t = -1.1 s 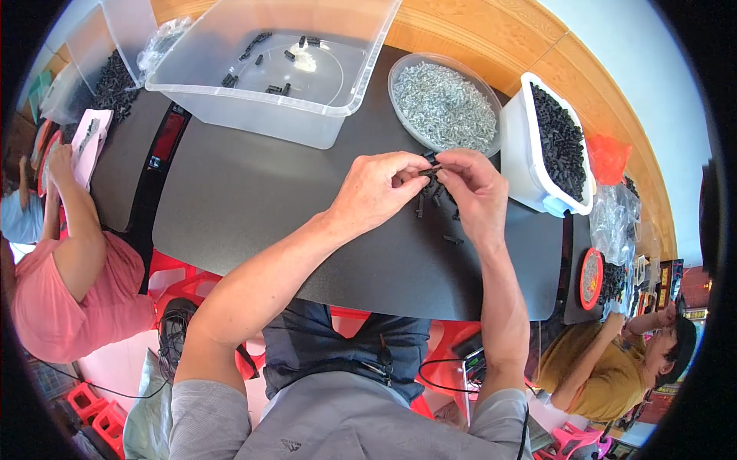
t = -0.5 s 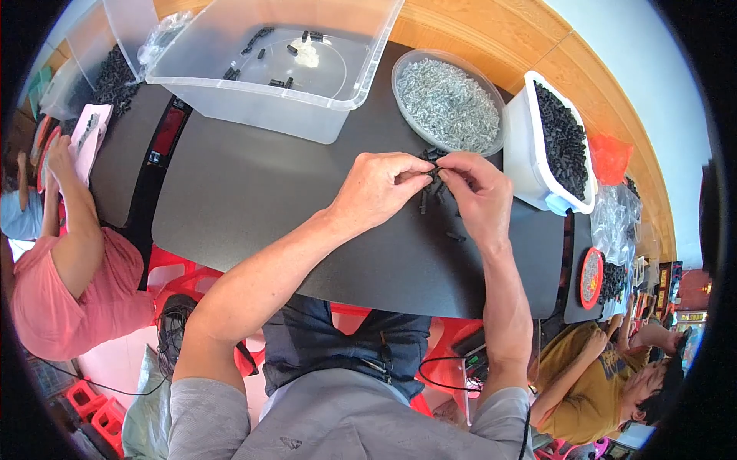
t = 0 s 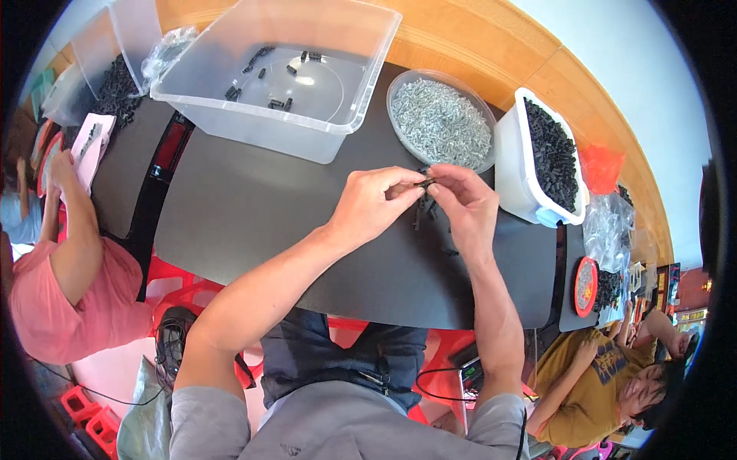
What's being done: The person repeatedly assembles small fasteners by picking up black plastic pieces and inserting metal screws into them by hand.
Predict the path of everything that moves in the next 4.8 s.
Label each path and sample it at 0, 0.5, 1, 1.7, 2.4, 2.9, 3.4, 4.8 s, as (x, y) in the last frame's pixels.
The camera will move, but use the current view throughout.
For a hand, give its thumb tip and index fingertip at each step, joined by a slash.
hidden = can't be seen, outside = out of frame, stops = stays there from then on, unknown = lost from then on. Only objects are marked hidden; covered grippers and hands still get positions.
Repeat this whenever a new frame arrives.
small black plastic fastener piece: (426, 183) (425, 192) (424, 192) (418, 192) (418, 193) (422, 197) (423, 196) (415, 197)
left hand: (417, 194)/(418, 179) (421, 206)/(431, 177) (424, 211)/(428, 179) (421, 206)/(425, 177) (421, 206)/(427, 175) (422, 213)/(435, 181) (423, 213)/(436, 178) (418, 208)/(419, 182)
right hand: (433, 186)/(433, 167) (435, 185)/(433, 167) (434, 186)/(426, 185) (421, 196)/(413, 198) (423, 196)/(413, 196) (429, 190)/(424, 194) (431, 190)/(424, 184) (419, 200)/(414, 201)

